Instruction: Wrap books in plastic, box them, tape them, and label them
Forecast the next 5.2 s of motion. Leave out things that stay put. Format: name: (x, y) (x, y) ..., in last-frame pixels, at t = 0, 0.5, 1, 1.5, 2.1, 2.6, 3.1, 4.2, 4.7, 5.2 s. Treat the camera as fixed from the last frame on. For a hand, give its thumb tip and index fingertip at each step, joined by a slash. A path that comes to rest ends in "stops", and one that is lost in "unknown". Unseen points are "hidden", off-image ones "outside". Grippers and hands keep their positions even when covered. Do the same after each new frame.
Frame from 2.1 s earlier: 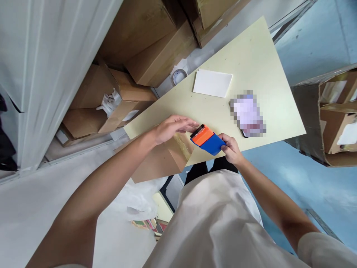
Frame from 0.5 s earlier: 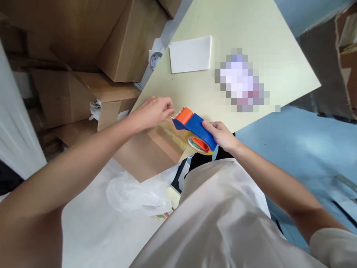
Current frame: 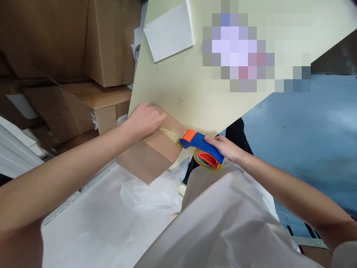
brown cardboard box: (151, 149) (148, 153) (145, 157) (130, 162) (128, 165) (111, 161) (118, 158) (125, 161) (138, 149) (138, 158)
blue and orange tape dispenser: (203, 147) (199, 152) (195, 156) (183, 105) (195, 137) (169, 107) (213, 145) (209, 141) (191, 122) (171, 100)
right hand: (204, 137)/(207, 151) (200, 141)/(202, 153) (198, 143)/(193, 151) (182, 81)/(180, 97) (196, 122)/(191, 131) (160, 90)/(162, 101) (209, 128)/(204, 139) (202, 124)/(197, 128) unknown

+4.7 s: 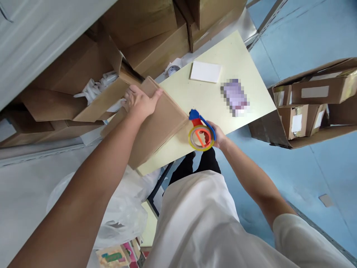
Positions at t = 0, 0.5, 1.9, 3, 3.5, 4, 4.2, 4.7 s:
brown cardboard box: (150, 125) (158, 126) (150, 117) (140, 127) (140, 128) (138, 129) (141, 134) (141, 134)
blue and orange tape dispenser: (203, 120) (197, 101) (208, 129) (195, 117) (200, 113) (205, 108) (207, 106) (187, 84)
left hand: (159, 94)/(143, 87) (178, 108)/(167, 87) (173, 99)/(164, 88) (177, 122)/(165, 104) (177, 123)/(165, 107) (177, 122)/(165, 106) (174, 121)/(165, 104) (158, 153)/(142, 130)

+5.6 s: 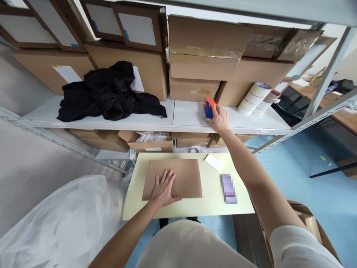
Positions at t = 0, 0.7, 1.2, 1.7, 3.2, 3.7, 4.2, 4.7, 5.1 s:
brown cardboard box: (173, 179) (173, 179) (173, 178) (173, 178) (182, 173) stops
left hand: (180, 195)/(175, 174) (179, 199)/(183, 186) (157, 189)/(157, 178) (152, 201)/(147, 187) (175, 188)/(174, 171) (176, 187)/(174, 170) (206, 160)/(203, 156) (214, 157)/(209, 154) (215, 159)/(212, 153)
right hand: (209, 118)/(213, 106) (183, 183)/(182, 186) (192, 188)/(191, 188) (198, 193)/(198, 181) (191, 187)/(194, 171) (198, 180)/(199, 168) (214, 167)/(211, 162) unknown

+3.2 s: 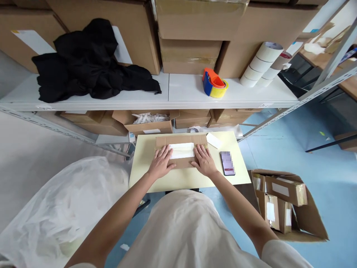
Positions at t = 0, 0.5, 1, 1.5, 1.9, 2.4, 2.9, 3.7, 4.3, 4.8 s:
stack of white labels: (214, 140) (214, 140) (212, 139) (218, 136) (214, 136) (213, 128) (214, 136) (214, 138) (215, 141) (215, 141)
white adhesive label: hidden hidden hidden hidden hidden hidden (203, 126) (211, 125) (207, 148) (200, 165)
left hand: (175, 165)/(173, 150) (176, 164)/(173, 149) (206, 137)/(203, 134) (213, 134)/(209, 133) (214, 137)/(211, 131) (213, 126)/(211, 125) (216, 130)/(215, 133) (213, 120)/(211, 118) (204, 153)/(200, 153) (193, 173)/(192, 171)
right hand: (191, 163)/(194, 149) (197, 156)/(198, 145) (213, 146)/(210, 141) unknown

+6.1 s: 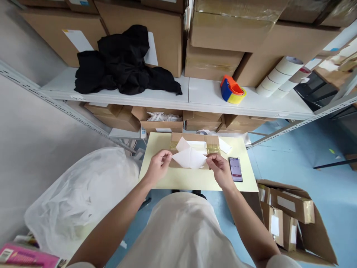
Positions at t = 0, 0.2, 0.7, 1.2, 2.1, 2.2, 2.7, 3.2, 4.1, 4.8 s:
white adhesive label: (195, 158) (194, 157) (212, 153) (203, 154) (187, 157) (187, 161) (199, 169) (196, 146) stops
white label backing paper: (182, 155) (171, 152) (158, 117) hidden hidden hidden hidden hidden hidden hidden
left hand: (172, 156)/(171, 158) (158, 146)/(157, 149) (154, 119)/(154, 120) unknown
right hand: (207, 159)/(208, 162) (209, 162)/(210, 165) (220, 163)/(220, 164) (211, 162)/(211, 164) (196, 175)/(190, 162) (200, 170)/(196, 157) (212, 164)/(210, 167) (206, 143)/(204, 147) (203, 147)/(206, 140) (206, 151)/(204, 144)

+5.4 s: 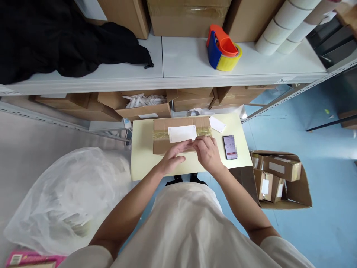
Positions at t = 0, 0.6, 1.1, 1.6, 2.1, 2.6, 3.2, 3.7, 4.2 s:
brown cardboard box: (182, 135) (183, 136) (183, 137) (182, 137) (181, 136) (189, 139) (345, 199) (355, 202) (333, 193)
white adhesive label: (182, 133) (183, 135) (183, 134) (182, 134) (181, 133) (190, 136) (356, 195) outside (346, 194)
left hand: (185, 158)/(194, 143) (167, 146)/(164, 138) (159, 147)/(155, 139) (158, 147)/(155, 140) (161, 148)/(157, 137) (161, 154)/(153, 133) (298, 175)/(290, 161) (328, 181)/(326, 172) (262, 172)/(261, 167)
right hand: (197, 145)/(193, 146) (210, 143)/(212, 140) (215, 142)/(215, 142) (215, 142)/(218, 140) (207, 148)/(212, 135) (222, 168)/(231, 148) (340, 238)/outside outside (293, 178)/(289, 171)

